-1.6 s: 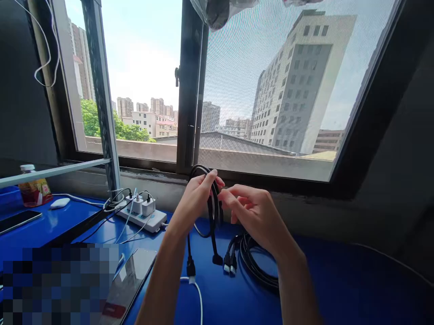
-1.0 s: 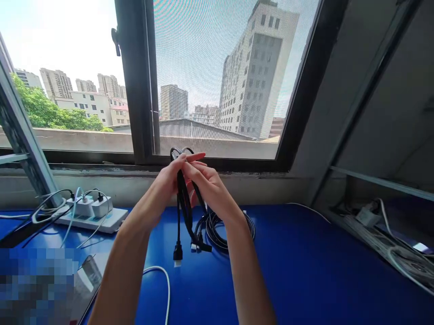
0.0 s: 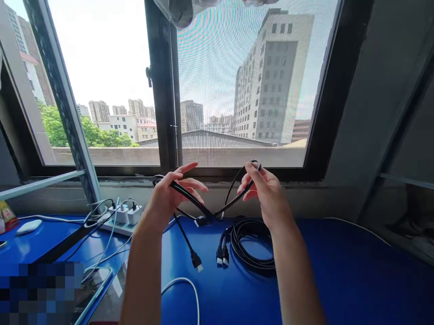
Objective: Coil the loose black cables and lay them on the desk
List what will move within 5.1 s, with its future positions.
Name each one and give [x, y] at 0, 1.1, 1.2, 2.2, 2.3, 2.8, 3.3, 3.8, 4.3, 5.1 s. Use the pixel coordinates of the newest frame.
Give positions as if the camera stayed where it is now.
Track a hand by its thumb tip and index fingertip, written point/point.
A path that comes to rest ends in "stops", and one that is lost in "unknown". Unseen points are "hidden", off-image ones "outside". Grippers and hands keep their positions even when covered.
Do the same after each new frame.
black HDMI cable: [212, 213] [221, 166] [219, 160] [197, 163] [195, 162] [214, 170] [230, 181] [220, 192] [211, 215] [225, 206]
left hand: [184, 175]/[200, 166] [83, 185]/[113, 183] [68, 195]/[106, 188] [145, 165]/[166, 190] [117, 165]/[153, 192] [132, 160]/[130, 190] [205, 183]/[193, 203] [156, 148]/[176, 167] [172, 161]/[180, 170] [174, 180]/[162, 152]
right hand: [243, 161]/[241, 168] [324, 169]/[325, 159] [331, 170]/[333, 160] [212, 175]/[218, 161] [220, 173]/[221, 162] [273, 151]/[258, 156] [256, 162]/[244, 153] [235, 167]/[232, 165] [252, 159]/[242, 175] [304, 155]/[286, 183]

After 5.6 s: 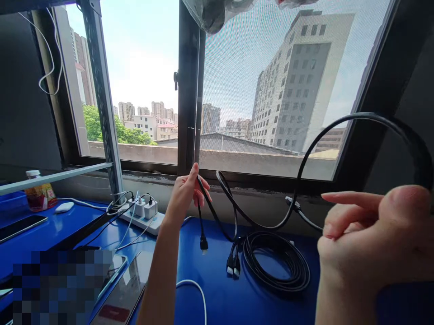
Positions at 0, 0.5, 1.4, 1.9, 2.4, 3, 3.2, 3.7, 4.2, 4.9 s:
black HDMI cable: [258, 224] [268, 228] [255, 211] [242, 205] [224, 201] [224, 205] [220, 202] [231, 202] [243, 196] [251, 185]
left hand: [200, 161]/[206, 191] [231, 173]/[237, 206] [203, 163]/[213, 170] [204, 162]/[208, 176] [210, 166]/[219, 180] [202, 160]/[201, 187] [194, 158]/[194, 182] [227, 166]/[220, 195] [238, 182]/[216, 155] [225, 176]/[230, 181]
right hand: [393, 181]/[329, 220] [350, 174]/[304, 203] [339, 159]/[308, 158] [292, 168]/[270, 151] [231, 181]/[217, 180] [243, 175]/[238, 168] [258, 166]/[244, 165] [235, 185]/[232, 170] [257, 175]/[263, 161] [265, 183]/[283, 145]

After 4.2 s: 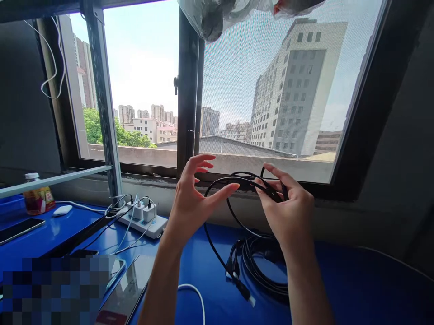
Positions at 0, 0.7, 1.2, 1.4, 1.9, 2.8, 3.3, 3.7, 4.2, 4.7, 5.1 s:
black HDMI cable: [241, 199] [249, 188] [249, 192] [247, 196] [249, 199] [239, 209] [248, 207] [271, 202] [262, 197] [277, 179] [251, 184]
left hand: [236, 186]/[214, 159] [224, 179]/[228, 184] [214, 174]/[221, 178] [213, 175]/[222, 176] [225, 174]/[218, 168] [217, 171]/[209, 196] [222, 172]/[217, 196] [244, 190]/[243, 206] [266, 207]/[279, 257] [251, 187]/[252, 187] [223, 167]/[227, 172]
right hand: [255, 179]/[260, 165] [261, 187]/[278, 150] [252, 184]/[263, 163] [250, 184]/[256, 168] [259, 180]/[263, 166] [233, 193]/[239, 168] [245, 190]/[244, 173] [281, 172]/[285, 162] [273, 175]/[282, 164] [307, 167]/[318, 164] [277, 166]/[285, 160]

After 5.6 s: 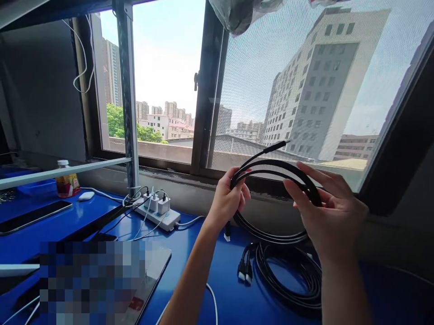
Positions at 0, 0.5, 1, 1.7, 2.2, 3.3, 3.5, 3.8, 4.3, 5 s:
black HDMI cable: [273, 199] [278, 199] [282, 200] [278, 214] [274, 213] [266, 209] [268, 208] [272, 209] [269, 210] [263, 212]
left hand: [248, 172]/[250, 171] [264, 179]/[249, 157] [249, 165]/[259, 164] [254, 176]/[260, 171] [266, 168]/[256, 188] [273, 177]/[254, 194] [277, 175]/[259, 194] [281, 177]/[264, 195] [274, 175]/[253, 198] [268, 174]/[259, 191]
right hand: [285, 179]/[294, 164] [297, 176]/[298, 167] [302, 176]/[299, 169] [290, 179]/[279, 177] [286, 177]/[286, 166] [274, 180]/[273, 179] [276, 177]/[277, 175] [280, 177]/[284, 175] [273, 179]/[281, 184] [267, 181]/[268, 193]

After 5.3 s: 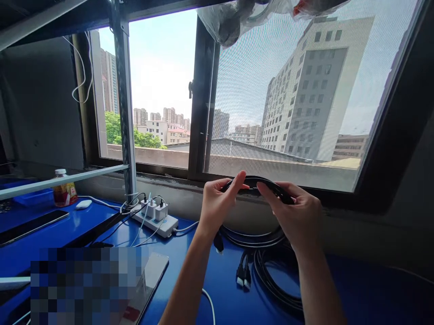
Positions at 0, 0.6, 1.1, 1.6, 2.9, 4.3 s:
black HDMI cable: [254, 211] [253, 223] [249, 225] [253, 225] [262, 207] [217, 228]
left hand: [247, 170]/[249, 191] [245, 176]/[239, 202] [246, 179]/[235, 204] [249, 194]/[229, 212] [229, 204]/[242, 214] [202, 222]/[199, 230]
right hand: [257, 183]/[264, 191] [252, 195]/[266, 215] [246, 194]/[247, 184] [254, 190]/[258, 189] [266, 186]/[275, 185] [227, 212]/[227, 208]

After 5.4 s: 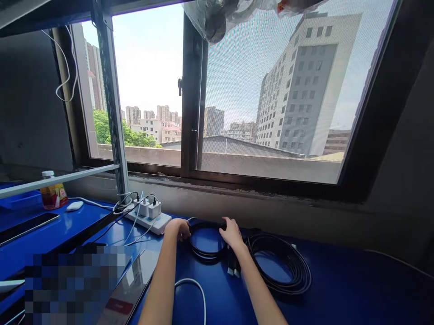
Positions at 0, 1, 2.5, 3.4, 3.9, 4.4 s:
black HDMI cable: [279, 262] [282, 264] hidden [257, 207] [247, 227] [241, 236]
left hand: [194, 234]/[191, 230] [200, 217]/[194, 212] [254, 197]/[259, 214] [226, 182]/[234, 195] [258, 204]/[254, 219] [267, 217]/[258, 221]
right hand: [218, 224]/[220, 219] [239, 243]/[247, 240] unknown

